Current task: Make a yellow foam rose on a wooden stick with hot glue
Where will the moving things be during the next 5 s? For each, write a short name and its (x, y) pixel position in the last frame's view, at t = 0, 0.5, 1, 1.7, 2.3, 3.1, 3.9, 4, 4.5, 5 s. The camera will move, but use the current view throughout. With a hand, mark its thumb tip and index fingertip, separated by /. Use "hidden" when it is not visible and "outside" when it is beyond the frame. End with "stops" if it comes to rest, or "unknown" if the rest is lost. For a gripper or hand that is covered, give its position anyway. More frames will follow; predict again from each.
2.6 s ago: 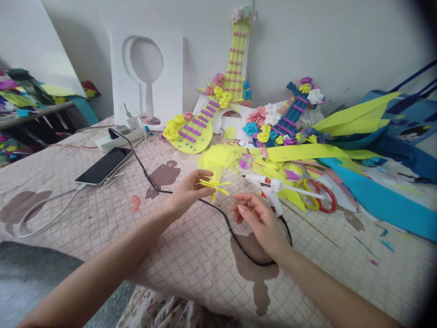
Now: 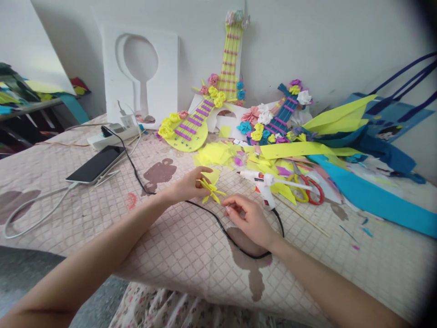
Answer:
thin wooden stick: (302, 217) (302, 217) (302, 217) (302, 217) (299, 205) (270, 190) (274, 194) (275, 193) (276, 193) (260, 178)
white hot glue gun: (265, 182) (265, 182) (265, 182) (265, 182) (265, 182) (266, 178) (272, 180) (274, 179) (273, 179) (256, 165)
left hand: (211, 194)/(214, 174) (215, 195)/(218, 176) (217, 194)/(220, 179) (212, 186)/(215, 180) (213, 188)/(216, 183) (206, 182)/(209, 179) (231, 154)/(236, 147) (232, 154)/(238, 145) (233, 152)/(241, 149) (205, 168)/(201, 165)
right hand: (229, 209)/(223, 207) (226, 207)/(230, 202) (228, 205)/(230, 207) (255, 219)/(254, 222) (312, 215)/(311, 217) (262, 190)/(263, 190) (269, 195)/(274, 199) (270, 194)/(277, 199) (270, 193)/(276, 198) (254, 178)/(257, 180)

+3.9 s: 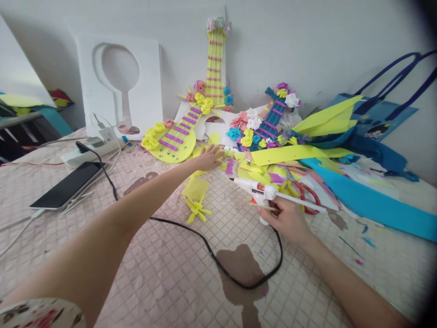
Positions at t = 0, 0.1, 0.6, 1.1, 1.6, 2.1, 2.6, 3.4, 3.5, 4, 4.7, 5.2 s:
yellow foam flower cutout: (197, 211) (197, 211) (197, 211) (197, 211) (197, 211) (197, 209) (202, 210) (205, 216) (208, 215) (208, 214) (207, 210) (206, 209)
thin wooden stick: (267, 208) (268, 207) (268, 207) (251, 190) (259, 201) (230, 214) (221, 225) (250, 215) (251, 216) (252, 217) (252, 223) (250, 221)
white hot glue gun: (263, 193) (265, 193) (265, 193) (246, 176) (243, 179) stops
left hand: (222, 163)/(226, 155) (222, 163)/(228, 153) (223, 161)/(231, 157) (193, 181)/(189, 178) (184, 174)/(180, 171) (186, 205)/(190, 201) (191, 200)/(198, 195) (200, 224)/(203, 220) (203, 225)/(205, 221) (204, 221)/(205, 220) (203, 219)/(202, 221) (203, 219)/(198, 222)
right hand: (261, 209)/(268, 213) (263, 208)/(271, 213) (263, 208)/(269, 212) (245, 190)/(249, 191) (252, 199)/(253, 192) (236, 215)/(235, 207) (222, 225)/(223, 218) (217, 218)/(216, 220) (216, 220)/(215, 221) (215, 222)/(214, 222) (211, 222)/(210, 221) (207, 223)/(210, 222)

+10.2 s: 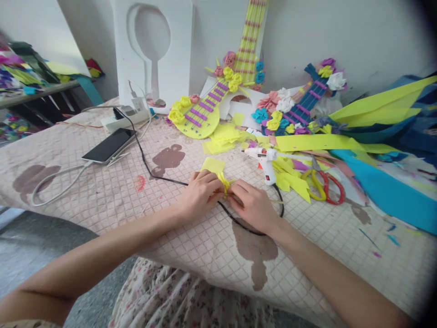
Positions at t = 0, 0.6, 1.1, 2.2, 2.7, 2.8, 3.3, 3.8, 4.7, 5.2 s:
yellow foam flower cutout: (225, 185) (227, 181) (232, 180) (229, 181) stops
left hand: (222, 194)/(221, 195) (225, 192)/(224, 192) (216, 179)/(225, 178) (227, 191)/(226, 193) (226, 191)/(224, 193) (225, 192)/(224, 192) (224, 192)/(222, 195) (226, 189)/(224, 193) stops
right hand: (231, 197)/(229, 198) (234, 193)/(232, 195) (243, 191)/(240, 193) (235, 193)/(233, 196) stops

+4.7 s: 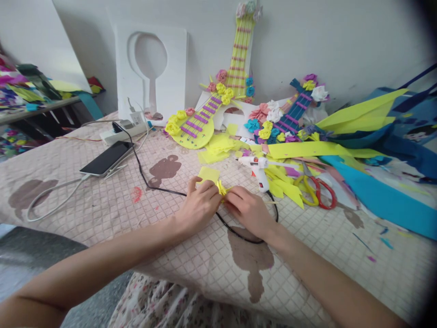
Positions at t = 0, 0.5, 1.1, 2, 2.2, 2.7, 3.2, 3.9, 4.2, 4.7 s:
thin wooden stick: (270, 202) (270, 202) (253, 198) (230, 192) (231, 193) hidden hidden hidden hidden hidden

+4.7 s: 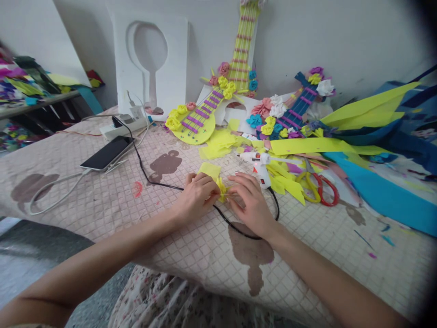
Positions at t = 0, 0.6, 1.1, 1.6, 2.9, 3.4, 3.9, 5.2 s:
right hand: (230, 199)/(227, 198) (227, 199)/(224, 201) (224, 202)/(220, 200) stops

